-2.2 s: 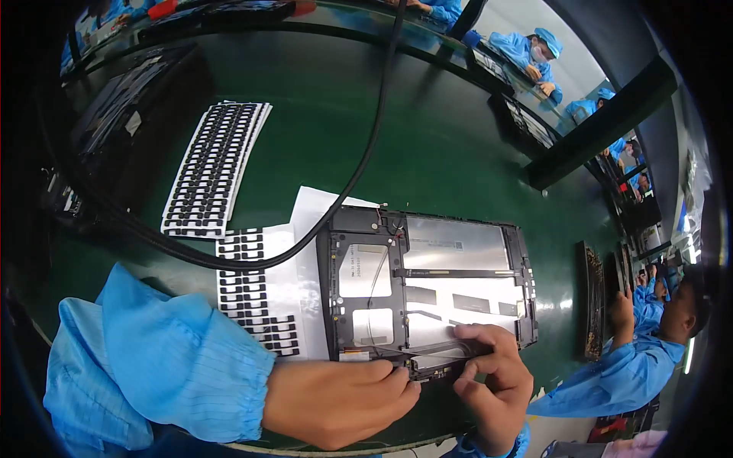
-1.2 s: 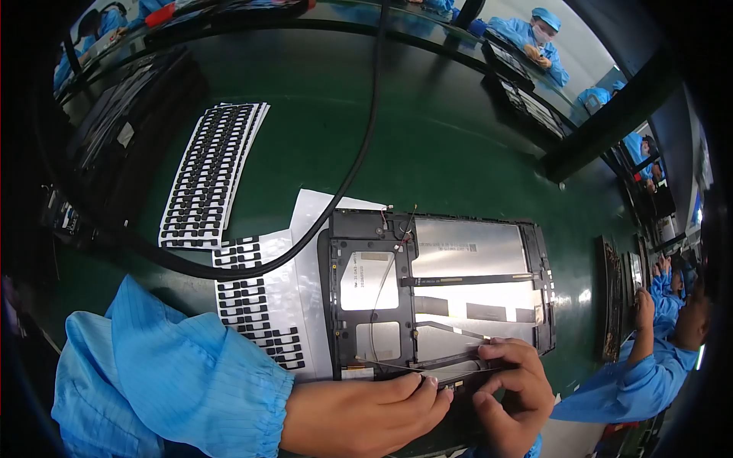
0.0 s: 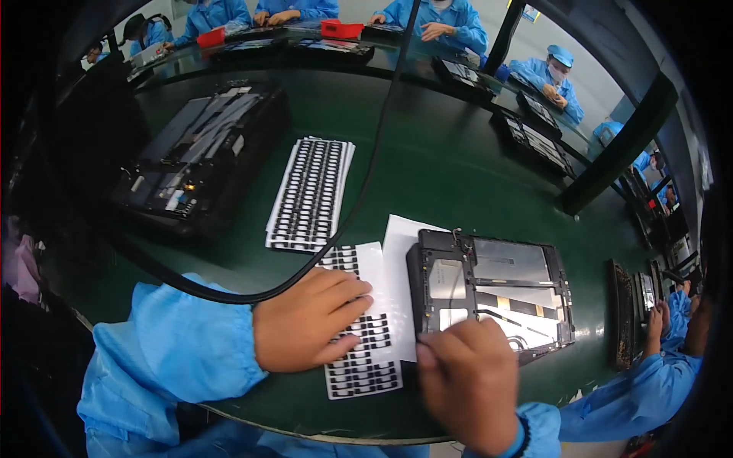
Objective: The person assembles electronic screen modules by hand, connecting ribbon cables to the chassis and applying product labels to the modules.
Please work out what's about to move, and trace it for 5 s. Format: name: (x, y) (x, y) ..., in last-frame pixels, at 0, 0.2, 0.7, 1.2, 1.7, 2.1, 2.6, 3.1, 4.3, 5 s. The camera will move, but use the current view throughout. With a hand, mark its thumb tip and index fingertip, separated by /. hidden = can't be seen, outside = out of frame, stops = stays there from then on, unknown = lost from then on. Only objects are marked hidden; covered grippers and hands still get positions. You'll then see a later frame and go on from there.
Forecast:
black screen module with silver panel and ribbon cables: (495, 293) (495, 293) (495, 293) (495, 293) (495, 293) (495, 293) (495, 293) (495, 293) (559, 283) (196, 120)
left hand: (351, 341)/(370, 301) (359, 344)/(376, 304) (343, 338)/(363, 297) (386, 367)/(425, 335) (497, 387)/(518, 373) (501, 386)/(517, 375) (525, 395)/(545, 367) (523, 391)/(542, 367) (544, 247)/(537, 209) (163, 101)/(174, 84)
right hand: (433, 365)/(437, 358) (393, 329)/(396, 326) (373, 316)/(382, 319) (532, 379)/(536, 378) (557, 367)/(558, 365) (553, 369)/(554, 368) (556, 365)/(562, 354) (549, 367)/(560, 354) (573, 344)/(607, 313) (227, 133)/(276, 100)

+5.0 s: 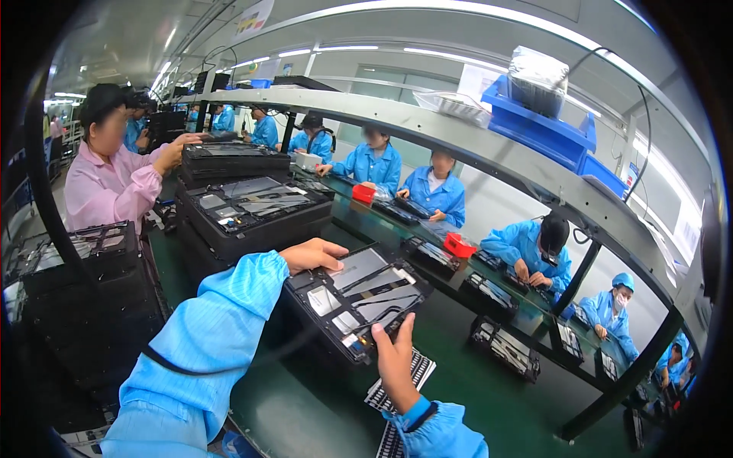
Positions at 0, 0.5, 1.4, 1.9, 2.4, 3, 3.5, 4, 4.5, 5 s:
black screen module with silver panel and ribbon cables: (505, 347) (505, 347) (505, 347) (505, 347) (470, 325) (471, 331) (532, 359) outside outside outside
left hand: (343, 269)/(348, 253) (333, 281)/(341, 271) (279, 294)/(287, 280) (463, 369)/(467, 362) (451, 325)/(435, 301) (451, 326)/(438, 305) (485, 359)/(476, 325) outside outside outside
right hand: (378, 325)/(406, 314) (379, 343)/(394, 317) (479, 366)/(481, 359) (496, 385)/(511, 379) (495, 358)/(516, 350) (511, 345)/(511, 349) (557, 405)/(575, 382) outside outside outside

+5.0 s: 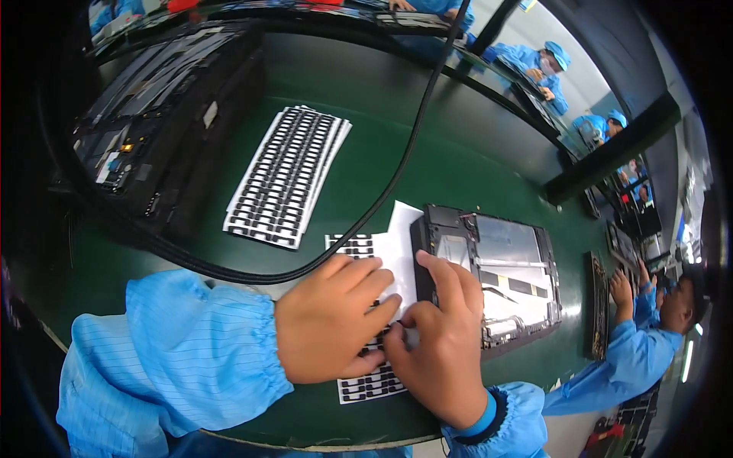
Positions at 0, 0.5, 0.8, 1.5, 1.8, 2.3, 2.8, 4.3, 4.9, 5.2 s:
left hand: (368, 355)/(396, 303) (372, 354)/(396, 300) (443, 390)/(469, 369) (464, 405)/(492, 371) (454, 397)/(476, 370) (456, 387)/(471, 370) (457, 381)/(476, 366) (490, 359)/(531, 324) (462, 367)/(484, 353) (483, 391)/(498, 363)
right hand: (406, 328)/(415, 325) (486, 354)/(490, 348) (522, 360)/(520, 357) (509, 361)/(513, 357) (514, 362)/(516, 358) (514, 354)/(515, 351) (514, 355)/(518, 350) (554, 349)/(551, 343) (512, 352)/(515, 347) (511, 352)/(515, 347)

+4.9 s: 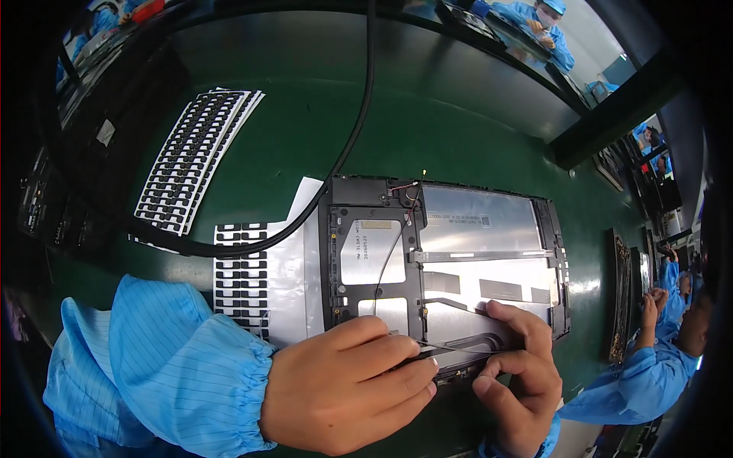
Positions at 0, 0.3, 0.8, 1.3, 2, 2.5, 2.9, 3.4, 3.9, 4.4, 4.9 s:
left hand: (393, 399)/(430, 384) (426, 431)/(454, 396) (415, 419)/(441, 394) (427, 425)/(459, 387) (287, 389)/(325, 360) (267, 393)/(302, 361) (272, 392)/(313, 362) (459, 391)/(492, 372) (469, 380)/(495, 368) (471, 380)/(494, 368) (488, 374)/(513, 359)
right hand: (481, 381)/(487, 374) (480, 380)/(488, 373) (478, 384)/(491, 367) (481, 374)/(492, 365) (430, 423)/(434, 412) (317, 390)/(323, 403) (375, 441)/(387, 442) (545, 354)/(546, 352) (543, 356)/(545, 355) stops

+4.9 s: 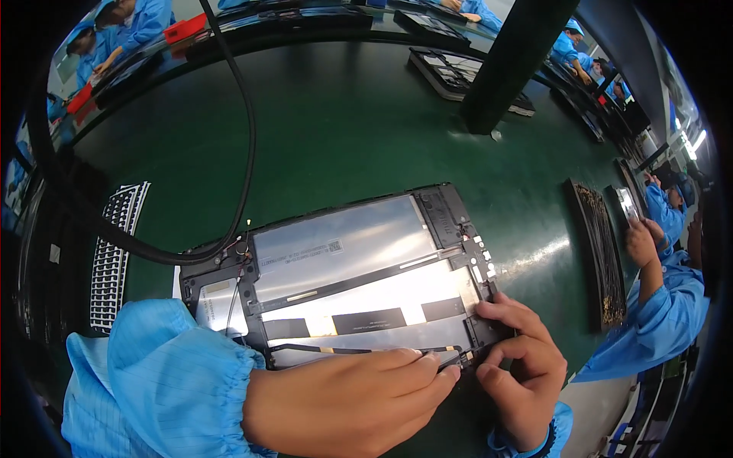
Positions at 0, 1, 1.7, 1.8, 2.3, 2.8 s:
black screen module with silver panel and ribbon cables: (340, 290) (340, 290) (370, 291) (380, 297) (144, 264) (49, 227)
left hand: (402, 409)/(434, 389) (405, 412)/(436, 387) (366, 256)/(354, 200) (363, 256)/(354, 194) (59, 129)/(124, 129) (31, 192)/(39, 206)
right hand: (478, 378)/(489, 372) (472, 379)/(475, 377) (393, 415)/(458, 370) (418, 404)/(492, 351) (232, 271)/(304, 116) (45, 229)/(71, 164)

